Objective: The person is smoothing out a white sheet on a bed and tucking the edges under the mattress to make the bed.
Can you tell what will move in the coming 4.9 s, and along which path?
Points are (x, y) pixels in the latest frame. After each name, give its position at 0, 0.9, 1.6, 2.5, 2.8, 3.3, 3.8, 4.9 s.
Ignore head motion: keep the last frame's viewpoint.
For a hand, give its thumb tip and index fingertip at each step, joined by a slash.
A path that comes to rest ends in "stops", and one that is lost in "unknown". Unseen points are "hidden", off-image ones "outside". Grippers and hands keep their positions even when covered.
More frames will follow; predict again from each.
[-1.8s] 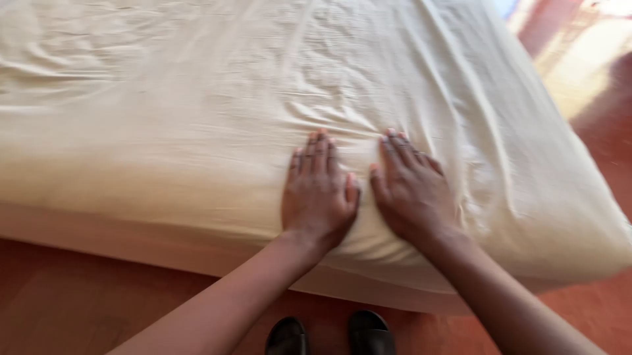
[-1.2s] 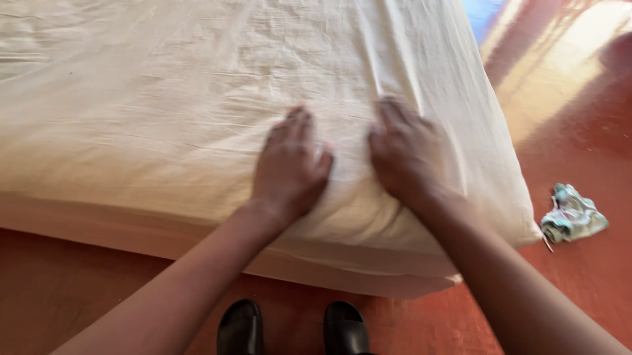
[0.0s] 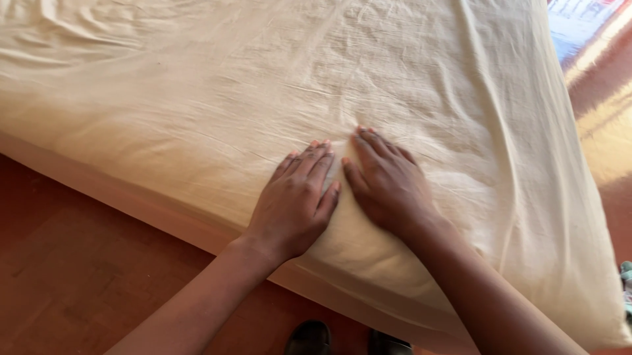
white bed sheet: (326, 113) (415, 147) (392, 208) (418, 204) (419, 210) (402, 211) (402, 218) (417, 227)
left hand: (337, 185)/(329, 148) (409, 245)/(366, 197) (262, 333)/(258, 324) (322, 318)/(333, 317) (343, 300)/(352, 302) (313, 278)/(340, 279) (326, 279)/(348, 284) (370, 301)/(405, 287)
right hand: (349, 161)/(360, 131) (442, 181)/(448, 146) outside/(291, 338) (410, 298)/(397, 307) (411, 296)/(397, 308) (410, 294)/(397, 305) (407, 296)/(395, 308) (563, 301)/(512, 295)

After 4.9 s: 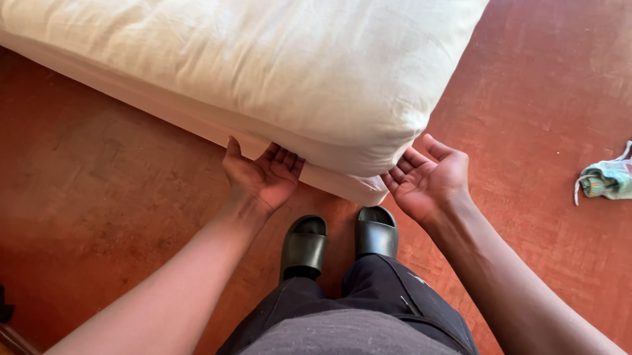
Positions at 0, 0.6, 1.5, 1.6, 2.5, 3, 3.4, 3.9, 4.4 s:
white bed sheet: (276, 64) (273, 76) (283, 71) (292, 71) (292, 81) (317, 68) (355, 51) (370, 47) (388, 55)
left hand: (227, 138)/(288, 135) (242, 136)/(287, 139) (256, 157)/(279, 148) (263, 162)/(279, 156) (294, 163)/(334, 154) (303, 174)/(317, 176) (350, 186)/(355, 192) (374, 152)/(396, 167) (375, 162)/(388, 172)
right hand: (427, 138)/(390, 138) (406, 140)/(382, 146) (411, 143)/(381, 148) (415, 140)/(384, 146) (424, 129)/(380, 151) (415, 120)/(408, 142) (451, 87)/(454, 106) (461, 50)/(463, 100) (491, 66)/(495, 102)

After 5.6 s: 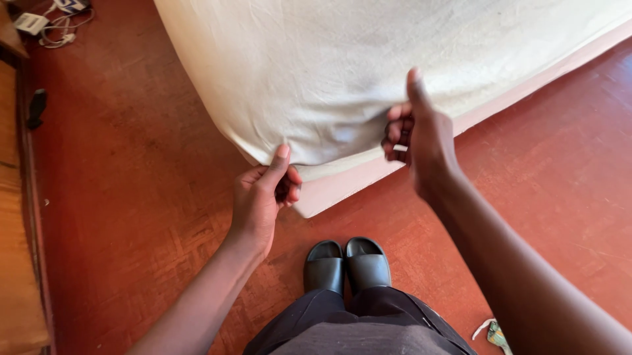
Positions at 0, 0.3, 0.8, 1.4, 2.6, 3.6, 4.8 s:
white bed sheet: (355, 59) (344, 56) (324, 54) (383, 50) (376, 7) (409, 2) (430, 23)
left hand: (285, 149)/(295, 185) (301, 133)/(324, 167) (313, 142)/(328, 169) (363, 98)/(377, 117) (372, 86)/(394, 105) (424, 77)/(424, 88) (418, 130)/(399, 125)
right hand: (409, 79)/(395, 122) (423, 82)/(425, 119) (427, 87)/(423, 123) (451, 91)/(441, 130) outside/(511, 49) outside/(579, 0) (570, 35)/(515, 65)

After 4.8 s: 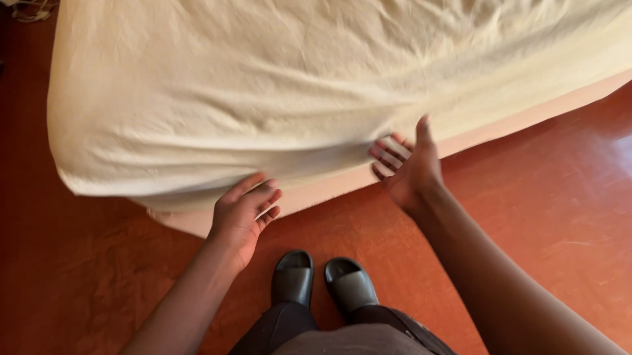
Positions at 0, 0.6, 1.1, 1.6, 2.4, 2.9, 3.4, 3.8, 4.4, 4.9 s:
white bed sheet: (296, 84) (293, 98) (274, 100) (268, 112) (309, 91) (304, 93) (289, 101) (304, 88) (363, 73) (374, 71)
left hand: (269, 185)/(264, 175) (182, 213)/(225, 184) (172, 199)/(197, 191) (150, 197)/(168, 183) (259, 195)/(285, 177) (252, 187)/(280, 169) (245, 182)/(261, 159) (252, 186)/(264, 166) (327, 188)/(341, 164) (360, 154)/(363, 151)
right hand: (427, 119)/(391, 134) (392, 153)/(348, 157) (367, 162)/(337, 151) (299, 160)/(271, 158) (419, 141)/(390, 129) (417, 139)/(389, 135) (389, 133)/(358, 123) (419, 138)/(392, 136) (473, 118)/(437, 112) (465, 122)/(450, 125)

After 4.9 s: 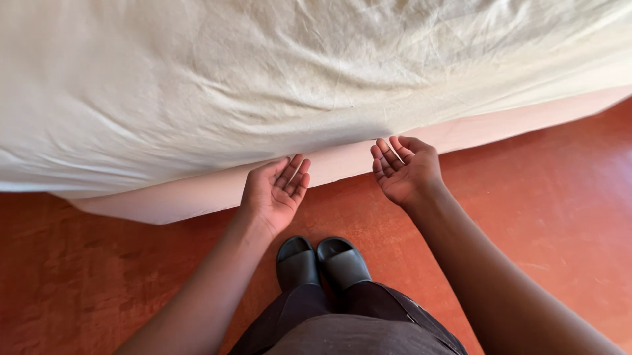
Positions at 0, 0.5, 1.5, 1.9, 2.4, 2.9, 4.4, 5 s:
white bed sheet: (306, 74) (309, 46) (396, 27) (386, 14) (420, 16) (459, 16) (410, 53) (427, 43)
left hand: (282, 163)/(292, 159) (357, 79)/(372, 103) (383, 86)/(383, 115) (397, 72)/(409, 96) (444, 55)/(457, 93) (442, 72)/(448, 103) (342, 129)/(353, 105) (349, 158)/(367, 137)
right hand: (402, 139)/(391, 139) (454, 46)/(431, 91) (550, 39)/(534, 72) (561, 3)/(543, 51) (574, 26)/(578, 58) outside (521, 95)/(488, 79) (578, 91)/(546, 69)

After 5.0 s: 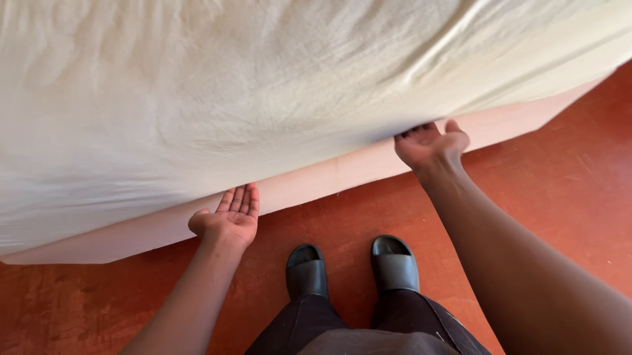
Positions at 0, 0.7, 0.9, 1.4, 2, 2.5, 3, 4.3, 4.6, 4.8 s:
white bed sheet: (286, 89) (244, 113) (242, 111) (322, 83) (322, 83) (322, 83) (322, 83) (394, 38) stops
left hand: (204, 211)/(235, 185) (155, 226)/(184, 188) (171, 224)/(191, 191) (294, 177)/(308, 172) (345, 143)/(358, 150) (327, 157)/(339, 163) (328, 173)/(340, 178) (479, 57)/(479, 97) (472, 48)/(485, 87) (476, 41)/(490, 72)
right hand: (448, 123)/(417, 101) (347, 161)/(319, 156) (367, 151)/(338, 152) (474, 124)/(455, 129) (504, 80)/(491, 100) (466, 83)/(452, 102) (462, 110)/(453, 122) (602, 2)/(585, 53) (592, 0)/(571, 51) outside/(567, 49)

